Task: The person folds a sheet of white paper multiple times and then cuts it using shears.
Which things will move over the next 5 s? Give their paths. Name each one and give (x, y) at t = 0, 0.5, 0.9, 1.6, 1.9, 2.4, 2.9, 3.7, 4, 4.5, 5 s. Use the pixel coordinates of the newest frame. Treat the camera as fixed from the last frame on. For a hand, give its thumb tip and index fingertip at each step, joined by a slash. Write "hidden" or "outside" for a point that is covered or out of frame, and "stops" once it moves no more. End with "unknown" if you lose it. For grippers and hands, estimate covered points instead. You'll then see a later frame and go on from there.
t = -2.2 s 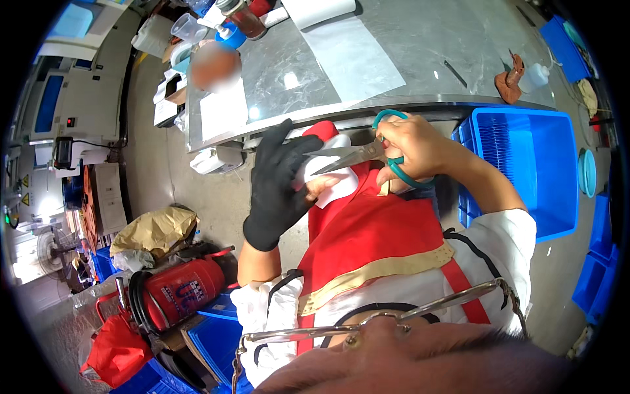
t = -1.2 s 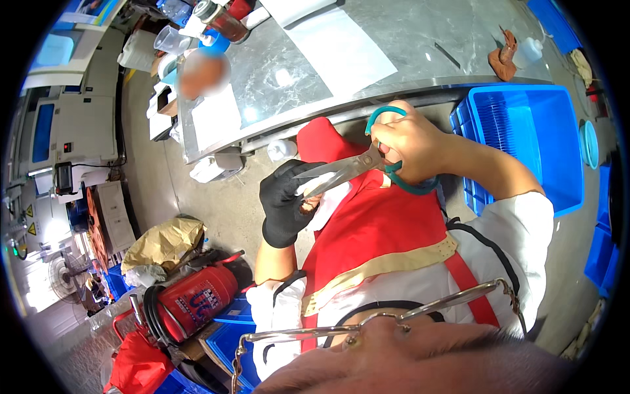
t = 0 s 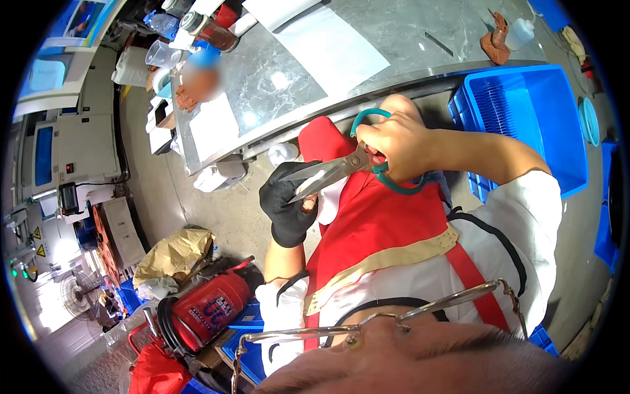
teal-handled shears: (355, 161) (357, 149) (357, 159) (351, 155) (348, 156) (350, 149) (393, 70) (337, 121) (336, 124) (345, 147) (349, 159)
folded white paper: (328, 199) (321, 197) (324, 200) (323, 195) (323, 194) (331, 203) (273, 177) (324, 156) (327, 166) (315, 184) (313, 191)
left hand: (319, 180)/(312, 171) (316, 170)/(308, 163) (311, 182)/(309, 172) (318, 173)/(310, 165) (319, 171)/(315, 160) (324, 185)/(322, 176) (265, 174)/(258, 160) (336, 157)/(318, 127) (332, 154)/(329, 145) (309, 172)/(308, 161) (317, 179)/(310, 169)
right hand: (372, 163)/(371, 148) (375, 184)/(363, 125) (374, 166)/(372, 141) (368, 190)/(362, 139) (367, 155)/(363, 143) (362, 162)/(355, 122) (381, 84)/(389, 78) (335, 141)/(329, 132) (335, 144)/(329, 130) (360, 184)/(352, 128) (362, 196)/(365, 144)

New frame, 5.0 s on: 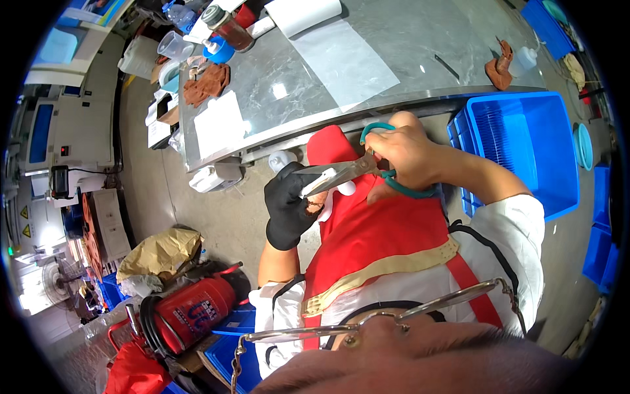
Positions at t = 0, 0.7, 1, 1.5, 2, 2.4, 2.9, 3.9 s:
teal-handled shears: (362, 165) (359, 166) (360, 162) (353, 142) outside outside outside (358, 85)
folded white paper: (328, 193) (322, 186) (324, 185) (305, 177) (331, 126) (332, 130) (333, 126) (355, 164)
left hand: (332, 181)/(326, 171) (325, 180)/(320, 174) (324, 176)/(317, 168) (286, 168)/(287, 163) (314, 115)/(318, 114) (316, 129)/(316, 127) (317, 125)/(316, 119) (329, 126)/(349, 133)
right hand: (373, 202)/(378, 152) (374, 201)/(369, 150) (363, 182)/(377, 151) (375, 147)/(369, 122) (292, 4)/outside outside outside (369, 127)/(375, 97)

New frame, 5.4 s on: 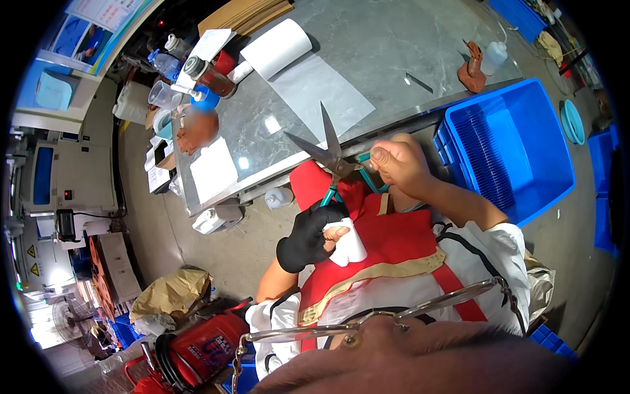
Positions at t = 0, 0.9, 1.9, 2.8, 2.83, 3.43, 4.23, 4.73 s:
teal-handled shears: (340, 166) (350, 189) (359, 169) (350, 185) (349, 184) (330, 189) (342, 191) (351, 207)
folded white paper: (346, 243) (342, 219) (355, 226) (352, 235) (352, 236) (348, 237) (356, 240) (353, 254)
left hand: (344, 228)/(343, 220) (328, 230)/(339, 214) (354, 208)/(350, 203) (348, 217)/(349, 207) (347, 218)/(347, 205) (338, 224)/(339, 221) (352, 240)/(350, 228) (353, 242)/(350, 237)
right hand: (371, 149)/(378, 167) (381, 173)/(389, 151) (381, 161)/(383, 167) (371, 170)/(375, 179) (370, 171)/(374, 178) (342, 181)/(344, 179) (353, 192)/(364, 199) (361, 204)/(376, 214)

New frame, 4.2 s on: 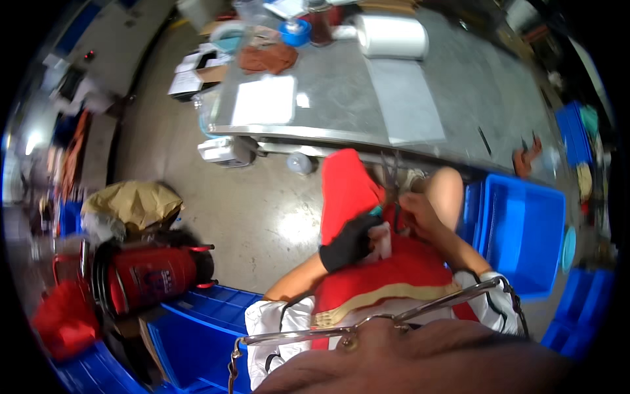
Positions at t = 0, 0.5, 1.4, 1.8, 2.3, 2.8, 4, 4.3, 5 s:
teal-handled shears: (391, 192) (391, 211) (405, 200) (410, 190) (430, 186) (477, 168) (483, 175) (481, 173) (436, 180)
folded white paper: (380, 242) (374, 254) (393, 204) (406, 203) (402, 195) (418, 230) (443, 263) (451, 259) (439, 261)
left hand: (377, 241)/(380, 229) (379, 243)/(378, 237) (413, 157)/(411, 160) (429, 80)/(419, 76) (431, 147)/(430, 153) (430, 179)/(438, 190) (452, 229)/(457, 238) (459, 229)/(461, 239) (438, 248)/(450, 236)
right hand: (399, 198)/(404, 210) (401, 213)/(407, 228) (388, 227)/(405, 206) (395, 212)/(400, 194) (408, 216)/(417, 205) (466, 214)/(478, 215) (486, 221)/(491, 222) (485, 219)/(489, 217) (436, 206)/(425, 191)

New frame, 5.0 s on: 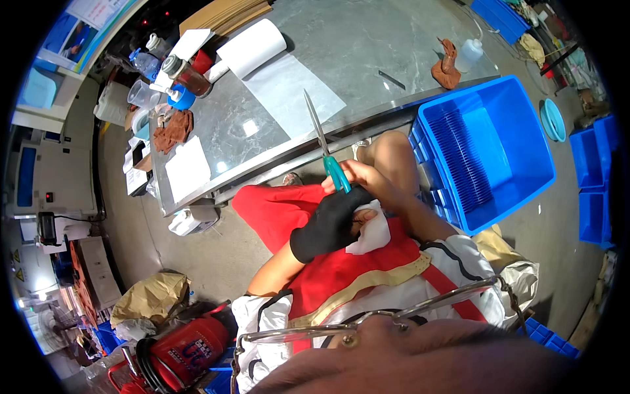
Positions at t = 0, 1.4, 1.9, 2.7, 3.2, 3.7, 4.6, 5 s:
teal-handled shears: (328, 158) (340, 176) (339, 185) (337, 193) (336, 188) (337, 186) (338, 154) (334, 157)
folded white paper: (372, 230) (316, 204) (313, 207) (313, 212) (308, 212) (312, 211) (308, 213) (314, 216)
left hand: (366, 218)/(369, 201) (304, 200)/(305, 188) (308, 202)/(304, 189) (301, 200)/(303, 192) (300, 196)/(298, 189) (301, 198)/(297, 188) (296, 201)/(294, 196) (303, 204)/(302, 198)
right hand: (344, 180)/(330, 171) (350, 208)/(341, 158) (354, 216)/(351, 169) (339, 213)/(348, 193) (347, 216)/(343, 188) (340, 216)/(347, 179) (360, 164)/(338, 186) (377, 155)/(312, 193)

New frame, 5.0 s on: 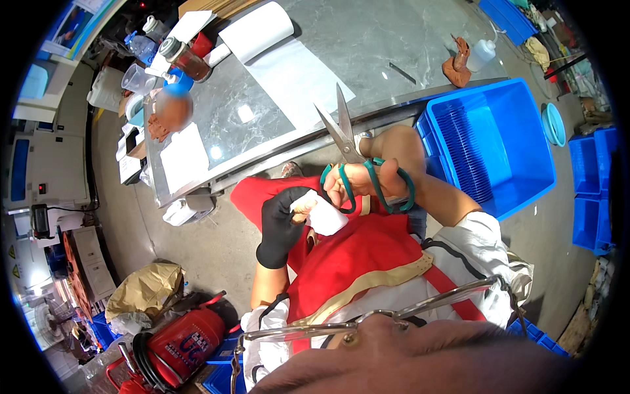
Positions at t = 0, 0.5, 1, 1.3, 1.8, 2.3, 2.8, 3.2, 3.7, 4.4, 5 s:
teal-handled shears: (351, 155) (355, 159) (349, 169) (348, 177) (352, 176) (355, 160) (287, 117) (293, 86) (230, 9) (208, 32) (208, 32)
folded white paper: (324, 215) (325, 216) (315, 210) (307, 207) (308, 208) (261, 199) (291, 145) (272, 102) (274, 104) (264, 110) (264, 113)
left hand: (313, 201)/(311, 195) (315, 203)/(312, 197) (302, 195)/(300, 190) (295, 196)/(292, 184) (298, 201)/(295, 186) (235, 199)/(229, 190) (267, 136)/(266, 119) (244, 96)/(257, 85) (252, 94)/(268, 94) (246, 100)/(261, 103) (244, 103)/(260, 107)
right hand: (401, 157)/(324, 191) (378, 173)/(346, 193) (354, 186)/(339, 188) (353, 210)/(354, 167) (356, 207)/(368, 166) (366, 174)/(367, 142) (293, 121)/(295, 97) (299, 89)/(286, 74) (232, 10)/(227, 3) outside (238, 43)/(241, 42)

